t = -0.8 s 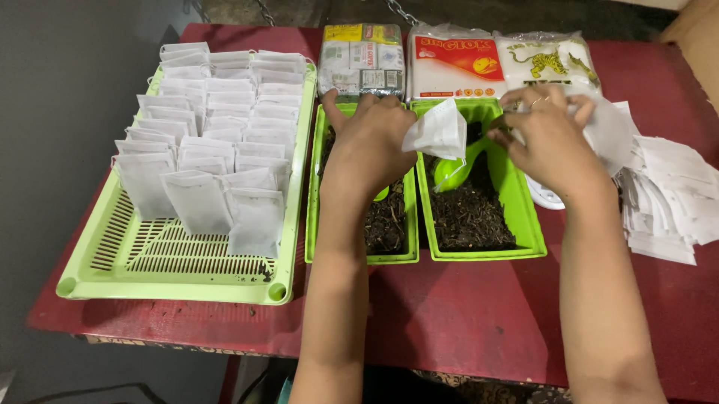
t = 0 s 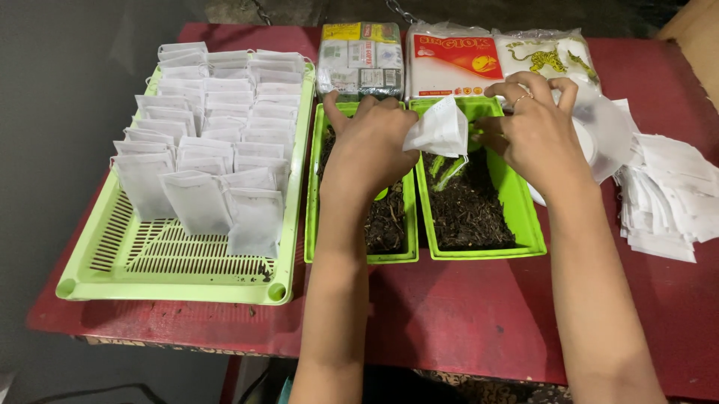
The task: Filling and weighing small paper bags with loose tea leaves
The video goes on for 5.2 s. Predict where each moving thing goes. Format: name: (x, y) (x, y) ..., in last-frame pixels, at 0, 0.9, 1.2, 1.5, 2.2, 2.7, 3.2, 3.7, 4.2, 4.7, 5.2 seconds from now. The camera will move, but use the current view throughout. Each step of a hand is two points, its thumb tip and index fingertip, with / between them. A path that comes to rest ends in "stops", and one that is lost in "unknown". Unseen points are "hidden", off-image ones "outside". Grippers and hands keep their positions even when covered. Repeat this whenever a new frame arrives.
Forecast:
white paper tea bag with drawstring: (439, 130) (444, 132) (444, 133) (443, 135) (444, 138) (443, 140) (441, 142) (453, 144) (450, 137) (429, 131) (433, 132)
green plastic spoon: (472, 146) (493, 161) (497, 152) (498, 150) (486, 178) (504, 142) (510, 138) (537, 111) (516, 102) (512, 112) (501, 178)
left hand: (411, 153)/(406, 146) (413, 142)/(409, 159) (411, 146)/(409, 158) (414, 148)/(409, 158) (416, 154)/(414, 161) (406, 154)/(409, 171) (403, 154)/(404, 174) (435, 173)/(418, 170) (459, 164)/(424, 154) (433, 155)/(399, 160) (431, 157)/(400, 166)
right hand: (497, 146)/(496, 136) (503, 135)/(505, 137) (512, 124)/(509, 129) (518, 116)/(520, 119) (496, 150)/(495, 151) (525, 114)/(526, 115) (545, 97)/(546, 92) (604, 58)/(597, 73) (579, 115)/(565, 93) (564, 74)/(564, 74) (530, 145)/(534, 154)

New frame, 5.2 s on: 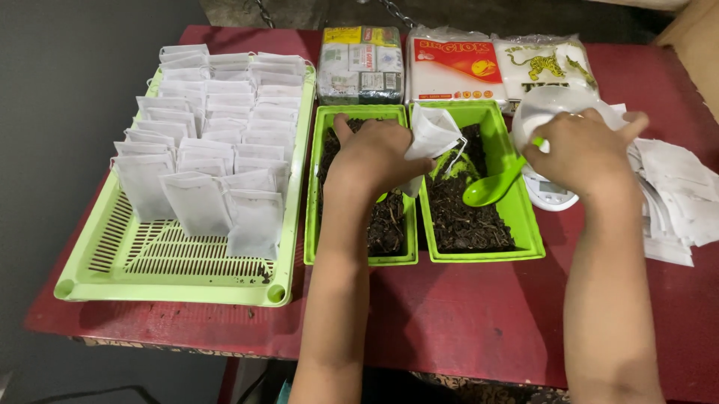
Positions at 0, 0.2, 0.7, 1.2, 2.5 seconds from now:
white paper tea bag with drawstring: (433, 136) (439, 133) (463, 127) (484, 127) (505, 90)
left hand: (431, 161)/(400, 170) (439, 160)/(409, 162) (463, 157)/(435, 147) (455, 136)/(446, 113) (478, 145)/(467, 128)
right hand: (528, 149)/(532, 158) (539, 160)/(532, 175) (481, 156)/(490, 129) (523, 110)/(527, 105) (490, 138)/(491, 117)

